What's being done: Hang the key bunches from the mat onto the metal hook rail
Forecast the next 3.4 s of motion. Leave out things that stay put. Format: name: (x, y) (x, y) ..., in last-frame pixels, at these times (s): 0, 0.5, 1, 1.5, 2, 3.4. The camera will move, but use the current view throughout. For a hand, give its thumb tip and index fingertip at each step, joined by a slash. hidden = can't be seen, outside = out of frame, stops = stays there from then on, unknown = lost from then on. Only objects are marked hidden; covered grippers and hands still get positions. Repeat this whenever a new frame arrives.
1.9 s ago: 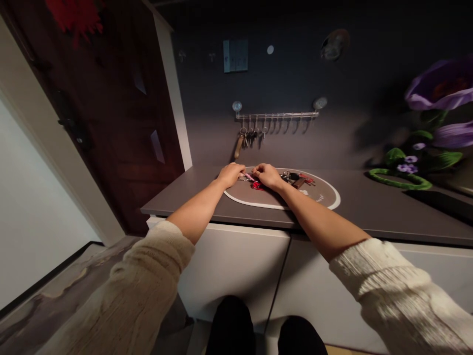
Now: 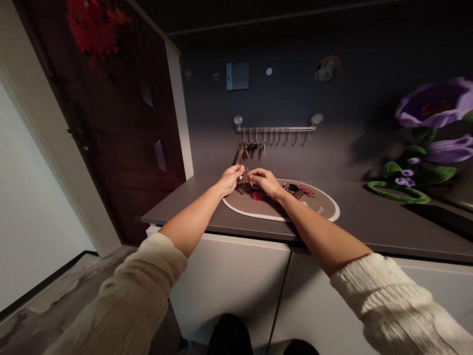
key bunch with pink loop strap: (246, 182) (247, 180) (252, 177) (261, 162) (267, 163) (267, 163)
small silver key bunch: (241, 186) (244, 186) (248, 185) (258, 181) (259, 180) (254, 174)
left hand: (246, 166)/(244, 170) (247, 164)/(244, 168) (252, 166)/(248, 167) (260, 151)/(257, 152) (261, 165)/(261, 166) (253, 165)/(255, 167)
right hand: (250, 176)/(248, 176) (250, 170)/(250, 172) (256, 165)/(256, 167) (265, 149)/(265, 152) (273, 149)/(273, 154) (275, 150)/(276, 155)

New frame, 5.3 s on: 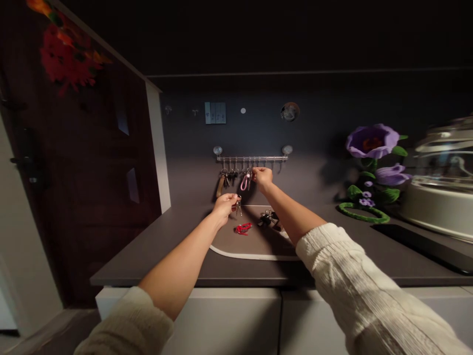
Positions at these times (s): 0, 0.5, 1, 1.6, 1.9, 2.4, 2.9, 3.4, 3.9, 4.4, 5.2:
small silver key bunch: (238, 208) (238, 207) (239, 203) (239, 206) (240, 208) (244, 208) (251, 202) (260, 179) (256, 175) (256, 179) (254, 181)
left hand: (238, 196)/(238, 197) (240, 195)/(239, 198) (240, 192)/(239, 195) (240, 192)/(239, 194) (240, 193)/(239, 194) (242, 195)/(241, 196) (244, 203)/(242, 203) (243, 213)/(244, 215) stops

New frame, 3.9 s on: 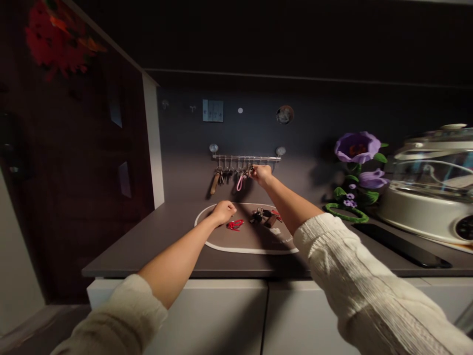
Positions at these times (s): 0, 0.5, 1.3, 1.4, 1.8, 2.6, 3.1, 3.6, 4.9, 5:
key bunch with red strap: (235, 225) (235, 225) (235, 225) (235, 225) (235, 225) (232, 223) (230, 215) (231, 212) (236, 212) (235, 211)
left hand: (235, 210)/(236, 213) (235, 210)/(235, 213) (236, 209)/(234, 212) (237, 210)/(234, 212) (239, 214)/(234, 215) (231, 222)/(230, 220) (229, 210)/(228, 210) (228, 208)/(227, 206) (234, 210)/(235, 211) (234, 211)/(234, 211)
right hand: (253, 166)/(252, 166) (251, 171)/(251, 170) (251, 179)/(250, 178) (252, 180)/(251, 179) (246, 192)/(245, 191) (238, 215)/(235, 216) (235, 212)/(232, 211) (235, 210)/(232, 209) (242, 201)/(240, 198) (241, 200)/(239, 197)

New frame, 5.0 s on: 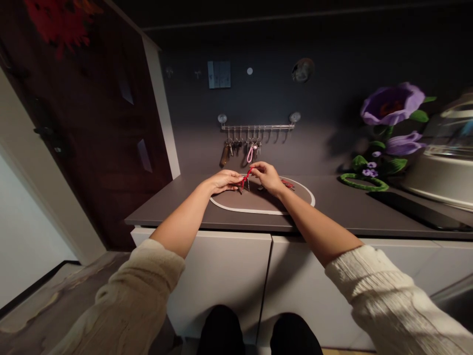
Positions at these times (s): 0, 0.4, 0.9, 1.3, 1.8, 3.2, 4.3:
key bunch with red strap: (245, 179) (246, 178) (248, 181) (243, 178) (247, 176) (266, 146) (265, 147)
left hand: (244, 179)/(245, 180) (247, 174)/(246, 170) (252, 174)/(249, 172) (247, 168)/(246, 167) (246, 166)/(245, 165) (245, 176)/(241, 181) (244, 176)/(241, 182)
right hand: (251, 170)/(250, 167) (249, 168)/(249, 166) (249, 168)/(250, 169) (246, 170)/(245, 171) (246, 170)/(245, 171) (265, 138)/(265, 140) (264, 141)/(264, 141)

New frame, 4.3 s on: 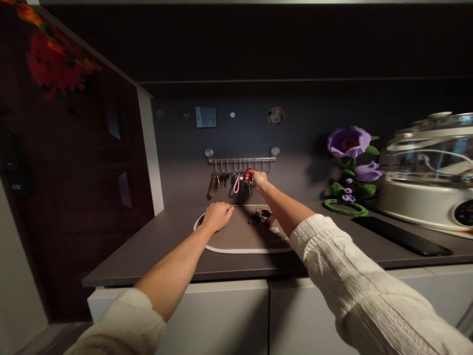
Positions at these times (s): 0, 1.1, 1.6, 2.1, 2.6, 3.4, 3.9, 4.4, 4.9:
key bunch with black fob and brown strap: (265, 214) (265, 214) (265, 214) (266, 214) (264, 216) (258, 216) (254, 211) (251, 207) (255, 208)
left hand: (232, 208)/(229, 214) (233, 212)/(232, 214) (252, 209)/(252, 209) (258, 214)/(255, 215) (254, 216)/(255, 218) (252, 215)/(252, 215) (249, 203)/(250, 203) (244, 199)/(245, 196) (245, 200)/(246, 200)
right hand: (248, 171)/(249, 172) (253, 187)/(253, 184) (264, 198)/(262, 196) (268, 200)/(264, 199) (266, 203)/(262, 201) (260, 206)/(255, 205) (258, 207)/(253, 206) (255, 206)/(254, 206) (258, 200)/(258, 201)

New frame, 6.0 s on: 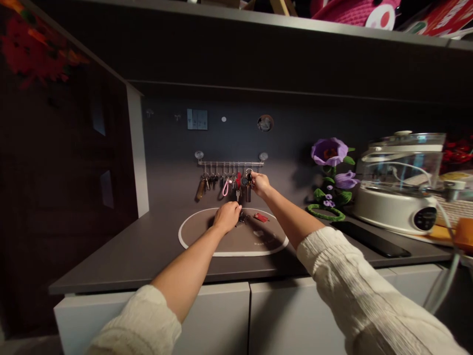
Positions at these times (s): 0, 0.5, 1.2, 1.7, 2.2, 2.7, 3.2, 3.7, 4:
left hand: (240, 206)/(240, 212) (239, 206)/(237, 212) (237, 207)/(235, 212) (237, 212)/(237, 212) (236, 216)/(238, 214) (235, 218)/(236, 216) (235, 214)/(237, 212) (238, 208)/(239, 208) (238, 205)/(239, 207)
right hand: (250, 172)/(250, 175) (248, 171)/(248, 173) (246, 176)/(246, 179) (250, 189)/(250, 186) (249, 211)/(247, 210) (244, 214)/(244, 216) (245, 212)/(244, 214) (244, 206)/(243, 209) (243, 203)/(243, 205)

